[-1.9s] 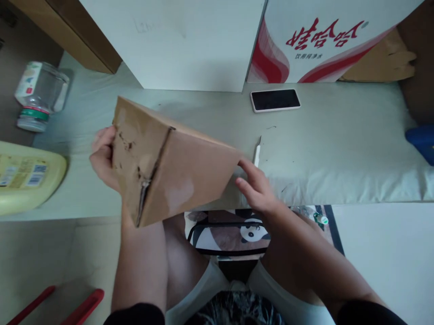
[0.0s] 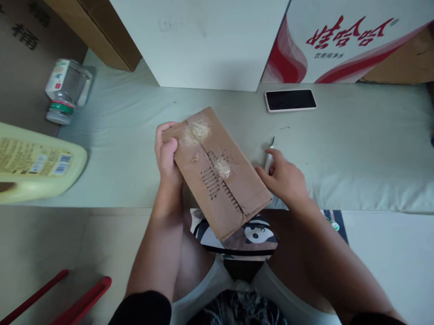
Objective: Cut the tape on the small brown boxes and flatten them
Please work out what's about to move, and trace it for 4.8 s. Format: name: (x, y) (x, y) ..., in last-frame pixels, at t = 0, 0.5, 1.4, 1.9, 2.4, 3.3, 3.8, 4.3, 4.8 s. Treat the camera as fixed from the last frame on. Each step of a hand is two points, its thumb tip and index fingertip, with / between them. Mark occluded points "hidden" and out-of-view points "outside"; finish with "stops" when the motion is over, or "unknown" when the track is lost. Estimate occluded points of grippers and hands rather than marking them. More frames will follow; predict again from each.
small brown cardboard box: (217, 173) (237, 188) (238, 193) stops
white utility knife: (269, 158) (343, 156) (266, 182) (262, 184) (258, 184) (264, 190) (264, 193) (261, 193) (259, 190)
left hand: (174, 138)/(175, 131) (199, 144)/(201, 136) (204, 147)/(209, 141) stops
right hand: (260, 167)/(265, 153) (326, 157)/(317, 144) (253, 171)/(240, 160) (241, 176)/(235, 165) (238, 177)/(233, 168) (244, 179)/(236, 173) (246, 181)/(238, 176) (242, 184)/(237, 180) (239, 180)/(233, 176)

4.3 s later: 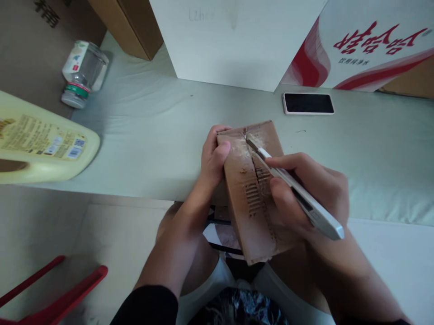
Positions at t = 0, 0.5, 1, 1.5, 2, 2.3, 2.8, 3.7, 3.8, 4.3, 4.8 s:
small brown cardboard box: (258, 191) (258, 191) (260, 192) (259, 192) (257, 192) (258, 192) (259, 192) (267, 198) stops
white utility knife: (297, 190) (294, 186) (302, 193) (302, 195) (298, 195) (318, 213) (323, 215) (368, 171) (367, 167) (311, 187) (302, 202)
left hand: (230, 138)/(230, 136) (230, 139)/(230, 136) (230, 138)/(231, 136) (230, 139)/(231, 135) (230, 139)/(231, 136) (231, 139)/(231, 137) (230, 138)/(231, 137) (236, 143)/(236, 140) (236, 143)/(236, 140) (227, 143)/(240, 139) (233, 134)/(238, 143)
right hand: (272, 180)/(267, 175) (269, 176)/(262, 172) (282, 181)/(270, 177) (278, 182)/(269, 179) (274, 180)/(264, 178) (284, 191)/(272, 191) (286, 191)/(273, 190) (312, 158)/(309, 146) (312, 153)/(316, 147) (270, 171)/(266, 175) (262, 193)/(256, 195)

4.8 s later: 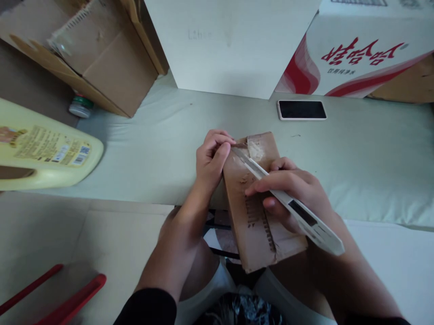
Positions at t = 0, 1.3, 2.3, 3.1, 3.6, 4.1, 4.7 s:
small brown cardboard box: (263, 200) (283, 196) (253, 182) (250, 156) (260, 131) (248, 138) (246, 130)
white utility knife: (290, 202) (366, 192) (296, 161) (303, 135) stops
left hand: (229, 141)/(234, 149) (226, 138)/(232, 145) (207, 122)/(214, 132) unknown
right hand: (256, 195)/(251, 197) (392, 208)/(333, 202) (286, 167)/(286, 156) (285, 190)/(267, 167) (272, 174)/(282, 151) (268, 174)/(272, 158) (275, 164)/(283, 166)

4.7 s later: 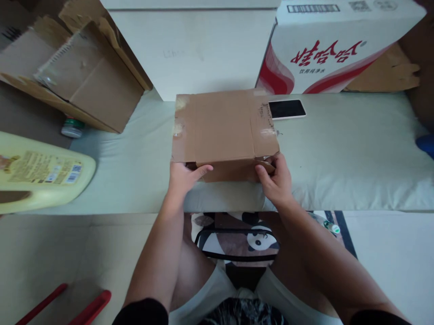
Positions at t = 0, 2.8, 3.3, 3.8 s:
small brown cardboard box: (225, 135) (204, 150) (221, 182) (234, 182)
right hand: (257, 165)/(265, 166) (292, 152)/(269, 165) (285, 159)/(262, 170) (268, 160)/(268, 155)

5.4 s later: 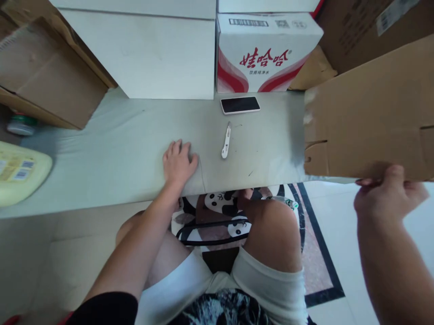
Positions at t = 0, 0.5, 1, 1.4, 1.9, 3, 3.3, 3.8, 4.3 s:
small brown cardboard box: (373, 117) (291, 78) stops
small brown cardboard box: (47, 74) (47, 74) (47, 74) (47, 74) (47, 74) (47, 74) (35, 77) (63, 104) (165, 147)
left hand: (195, 155)/(191, 145) (195, 155)/(190, 144) (195, 156)/(191, 145) (195, 156)/(192, 145) (195, 156)/(191, 146) (83, 122)/(64, 103) (11, 113)/outside (78, 123)/(93, 119) (205, 189)/(217, 198)

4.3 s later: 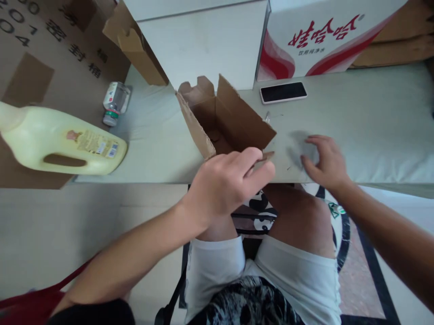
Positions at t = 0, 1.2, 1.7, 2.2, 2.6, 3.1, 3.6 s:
small brown cardboard box: (227, 125) (224, 147) (207, 160) (227, 155) (227, 146) (228, 146) (231, 149)
left hand: (254, 168)/(264, 179) (214, 119)/(211, 105) (179, 152)/(176, 138) unknown
right hand: (302, 156)/(303, 142) (241, 179)/(231, 167) (251, 178)/(244, 164) (249, 205)/(243, 172) (250, 183)/(242, 176) (248, 185)/(242, 177) (255, 183)/(249, 178)

